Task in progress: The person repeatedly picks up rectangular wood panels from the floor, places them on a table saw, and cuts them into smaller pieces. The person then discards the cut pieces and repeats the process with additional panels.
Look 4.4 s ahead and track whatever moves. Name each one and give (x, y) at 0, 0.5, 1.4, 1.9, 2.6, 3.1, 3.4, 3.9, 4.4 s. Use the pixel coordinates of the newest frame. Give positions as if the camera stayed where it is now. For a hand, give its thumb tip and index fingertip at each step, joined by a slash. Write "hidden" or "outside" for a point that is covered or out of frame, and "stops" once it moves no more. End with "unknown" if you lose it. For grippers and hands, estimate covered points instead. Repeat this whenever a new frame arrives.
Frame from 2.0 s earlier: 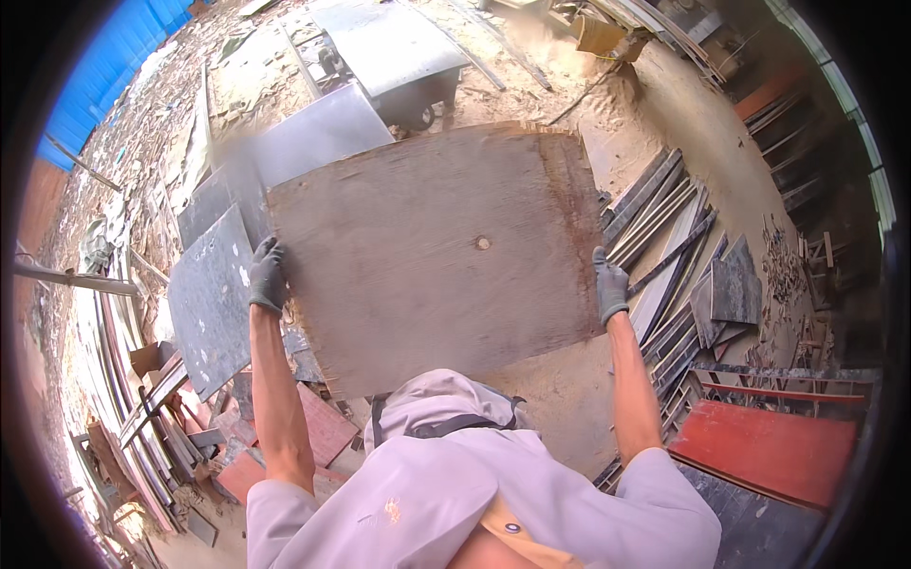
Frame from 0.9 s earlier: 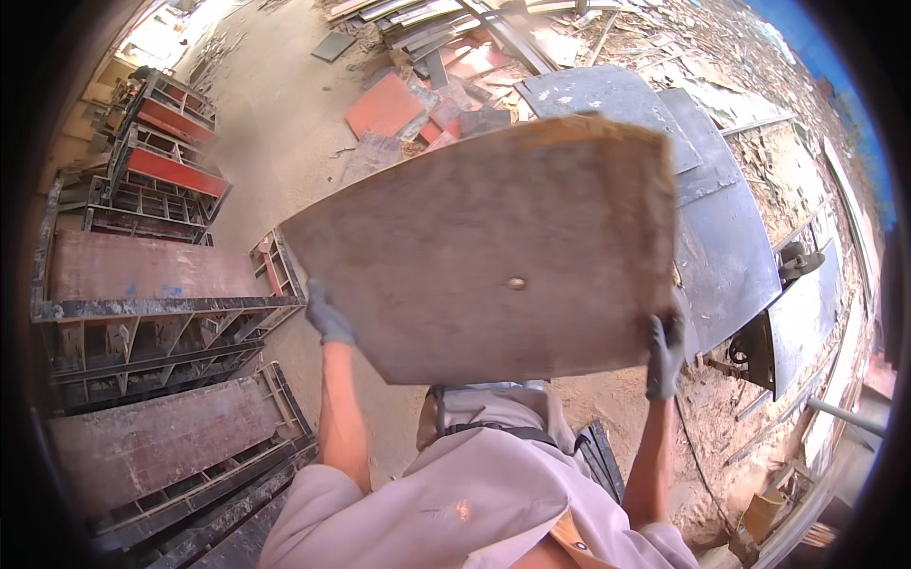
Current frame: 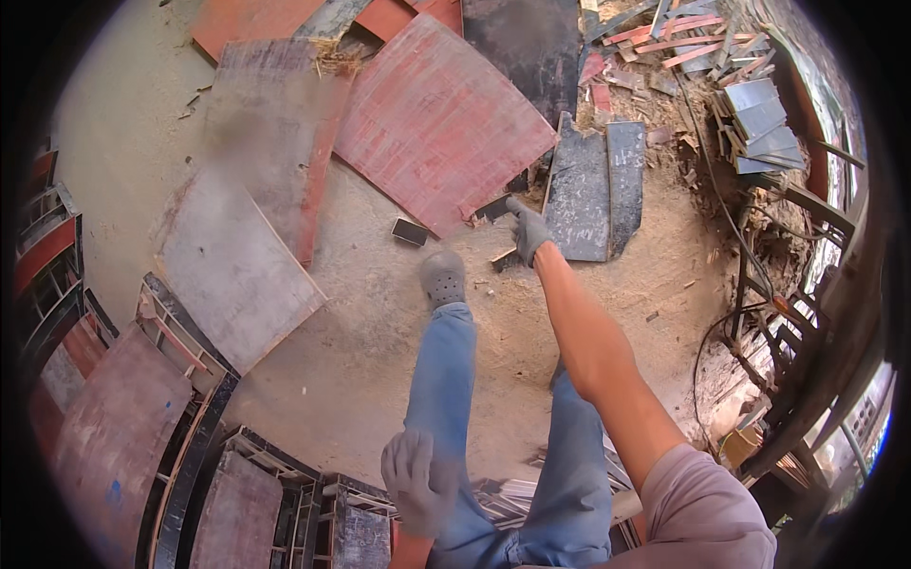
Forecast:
square red plywood panel: (438, 125) (456, 177) (786, 455) (799, 385) (796, 346) (791, 329) (786, 330) (789, 324) (795, 327)
left hand: (443, 466)/(408, 439) (415, 451)/(391, 424) (815, 479)/(816, 465) (829, 367)/(828, 330) (812, 380)/(827, 348) (800, 377)/(815, 346) (798, 377)/(814, 343) (797, 388)/(800, 360) (806, 380)/(802, 361)
right hand: (508, 201)/(512, 211) (489, 243)/(494, 253) (752, 541)/(749, 527) (775, 455)/(763, 453) (783, 423)/(766, 426) (783, 421)/(767, 417) (776, 414)/(762, 412) (758, 432)/(757, 429) (761, 433)/(764, 429)

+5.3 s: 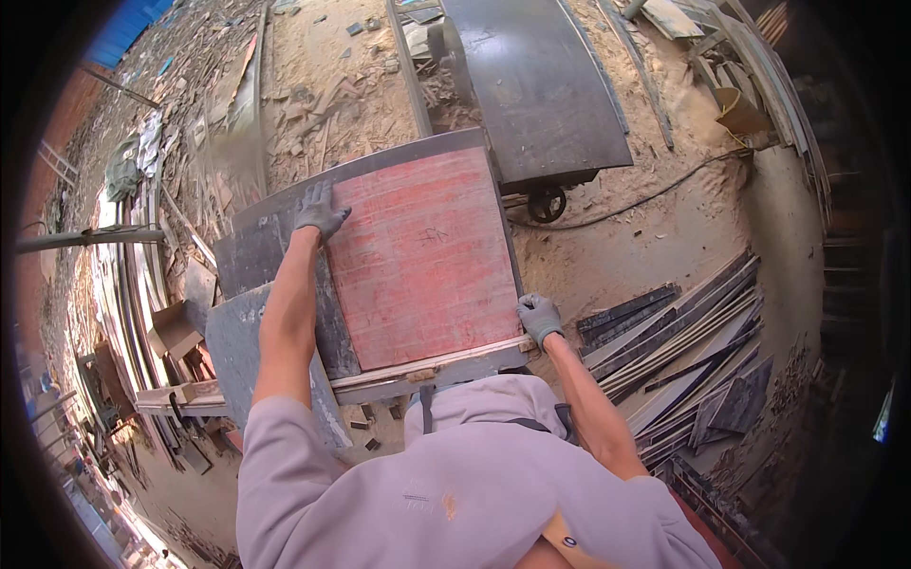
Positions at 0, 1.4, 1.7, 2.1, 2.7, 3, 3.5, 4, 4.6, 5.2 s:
square red plywood panel: (423, 256) (515, 268) (528, 284) (554, 327) (505, 279) (448, 291) (372, 259) (516, 281) (512, 270) (516, 286)
left hand: (349, 210)/(328, 178) (514, 367)/(509, 350) (471, 387)/(460, 373) (340, 363)/(429, 312) (499, 319)/(449, 269) (473, 333)/(431, 281) (437, 344)/(444, 325) (412, 355)/(433, 340) (382, 331)/(449, 284) (435, 335)/(473, 293)
right hand: (519, 306)/(521, 304) (632, 294)/(609, 308) (645, 261)/(619, 257) (682, 331)/(644, 305) (605, 331)/(615, 320) (531, 389)/(551, 391) (429, 392)/(450, 396) (575, 319)/(569, 323) (662, 265)/(636, 282) (629, 319)/(650, 292)

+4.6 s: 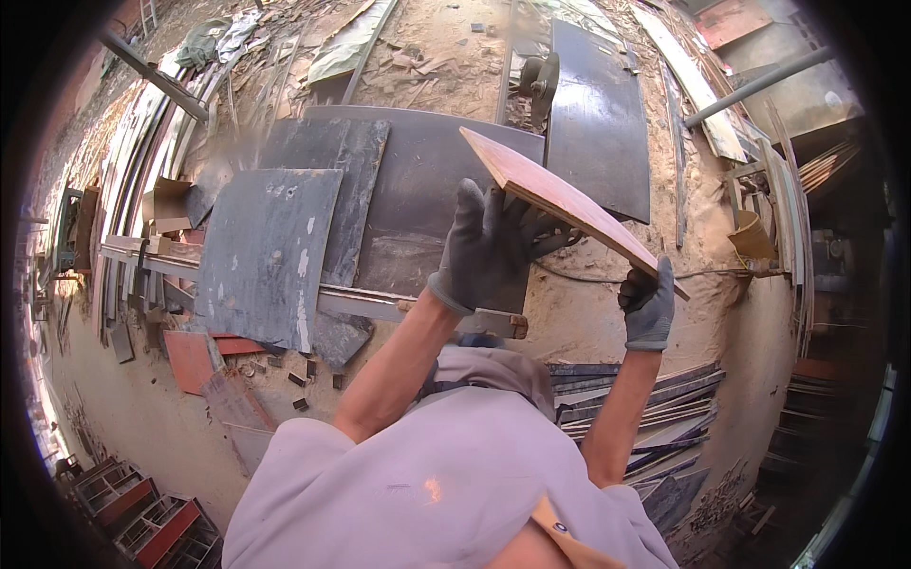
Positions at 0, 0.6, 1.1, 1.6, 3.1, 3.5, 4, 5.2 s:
square red plywood panel: (562, 199) (552, 220) (633, 198) (635, 165) (614, 139) (627, 150) (635, 162) (301, 178)
left hand: (459, 183)/(527, 170) (498, 207)/(529, 202) (590, 207)/(547, 196) (591, 172)/(593, 178) (562, 166)/(558, 165) (570, 146)/(566, 153) (582, 164)/(575, 165) (297, 272)/(298, 275)
right hand: (666, 257)/(642, 268) (629, 299)/(653, 276) (664, 260)/(666, 261) (663, 203)/(666, 205) (653, 176)/(656, 180) (643, 185)/(650, 190) (645, 203)/(647, 210) (339, 258)/(330, 245)

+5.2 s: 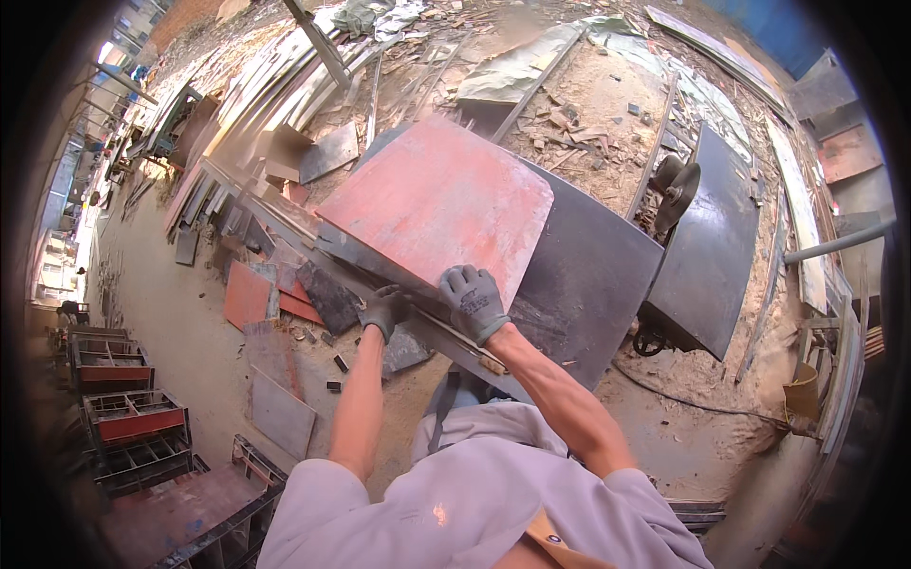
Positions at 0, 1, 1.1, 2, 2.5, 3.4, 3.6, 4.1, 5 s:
square red plywood panel: (441, 206) (443, 212) (444, 209) (565, 485) outside outside stops
left hand: (397, 282)/(397, 285) (379, 197)/(380, 209) (382, 194)/(382, 205) (563, 427)/(574, 413) outside (427, 540)/(424, 523) (353, 521)/(348, 517) (337, 568)/(336, 567) (302, 504)/(305, 502)
right hand: (450, 296)/(446, 281) (484, 234)/(511, 249) (491, 225)/(508, 239) (510, 527)/(519, 523) outside outside outside outside (318, 436)/(330, 430)

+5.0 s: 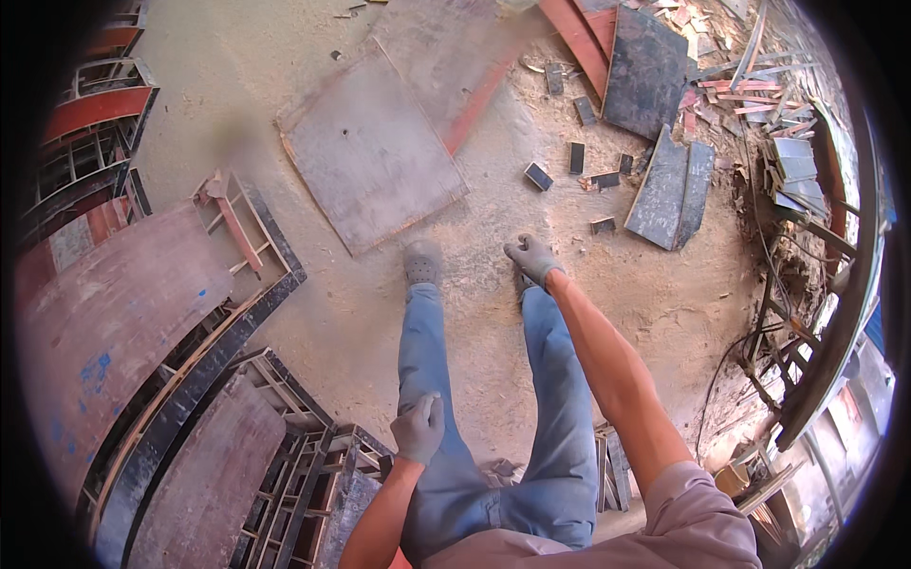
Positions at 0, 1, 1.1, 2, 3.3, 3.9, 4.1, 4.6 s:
large red and brown plywood panel with a hole: (370, 154) (503, 347) (584, 388) (753, 390) (776, 285) (778, 289) (779, 281) (796, 292)
sliding metal saw table: (861, 228) (861, 228) (861, 228) (861, 228) (861, 228) (861, 228) (861, 228) (816, 303)
left hand: (432, 400)/(433, 393) (415, 484)/(436, 470) (516, 526)/(526, 521) (869, 373)/(862, 359) (842, 267)/(842, 251) (833, 313)/(848, 291) (832, 321)/(846, 296) (845, 322)/(853, 304)
right hand: (504, 245)/(517, 239) (562, 531)/(533, 512) outside/(639, 563) outside (772, 422)/(771, 420) (785, 426)/(789, 426) (793, 405)/(800, 392) (803, 386)/(807, 376)

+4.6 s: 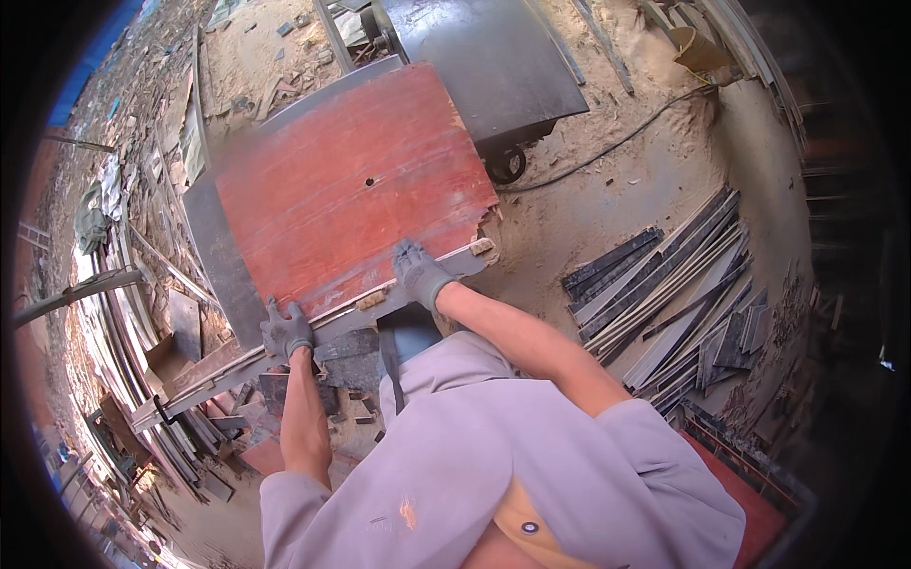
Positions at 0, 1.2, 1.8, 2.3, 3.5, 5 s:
large red and brown plywood panel with a hole: (356, 192) (346, 114) (343, 109) (372, 182) (417, 310) (435, 282)
sliding metal saw table: (335, 203) (326, 129) (323, 124) (349, 198) (397, 309) (417, 279)
narrow red plywood strip: hidden hidden (468, 79) (468, 79) (544, 90) (479, 100)
left hand: (291, 303)/(269, 297) (278, 221)/(258, 218) (278, 211)/(259, 209) (322, 296)/(297, 288) (391, 375)/(368, 373) (416, 134)/(409, 109)
right hand: (405, 275)/(396, 253) (418, 196)/(392, 164) (416, 191)/(392, 161) (462, 254)/(454, 229) (557, 133)/(572, 109) (517, 100)/(505, 81)

